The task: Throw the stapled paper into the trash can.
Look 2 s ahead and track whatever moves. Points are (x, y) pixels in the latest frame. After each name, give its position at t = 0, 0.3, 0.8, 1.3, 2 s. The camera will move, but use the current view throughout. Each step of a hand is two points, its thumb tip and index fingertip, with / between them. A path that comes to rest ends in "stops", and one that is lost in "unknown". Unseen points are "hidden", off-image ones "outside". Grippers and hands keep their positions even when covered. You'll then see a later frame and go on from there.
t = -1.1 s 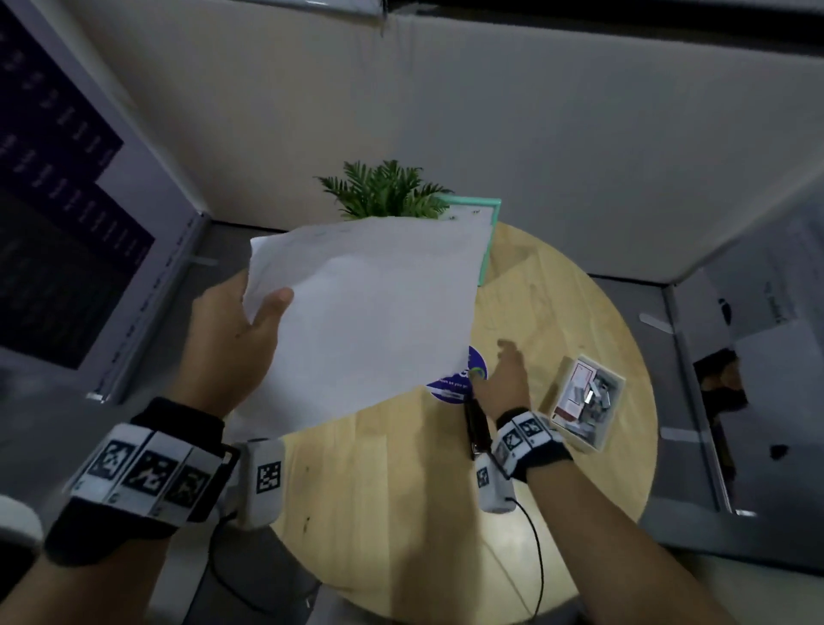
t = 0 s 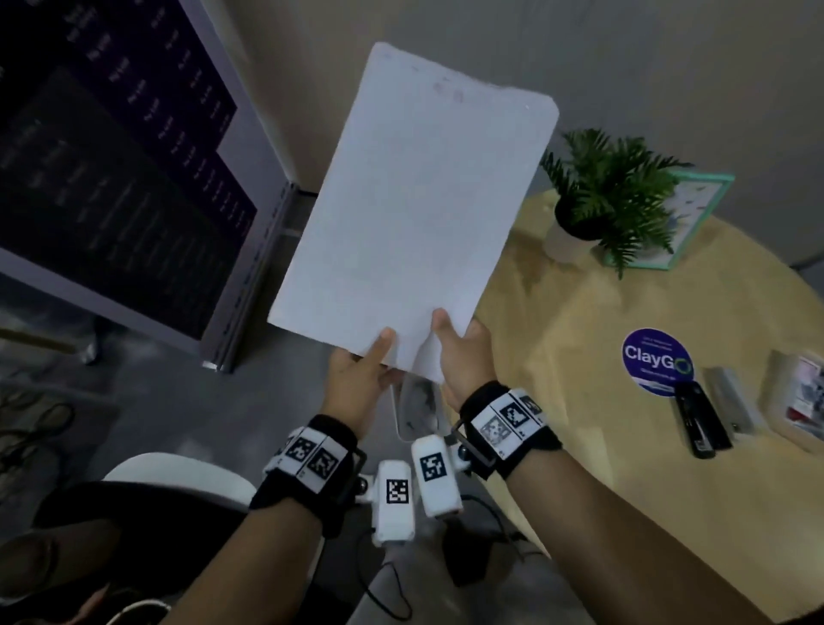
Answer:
stapled white paper sheets: (415, 213) (352, 285) (385, 392) (410, 388) hidden
left hand: (386, 333)/(387, 321) (306, 359)/(305, 363) (340, 402)/(347, 395) (393, 396)/(385, 396) (433, 374)/(437, 372)
right hand: (435, 309)/(432, 302) (444, 367)/(465, 326) (487, 386)/(519, 341) (488, 390)/(514, 344) (547, 415)/(549, 376)

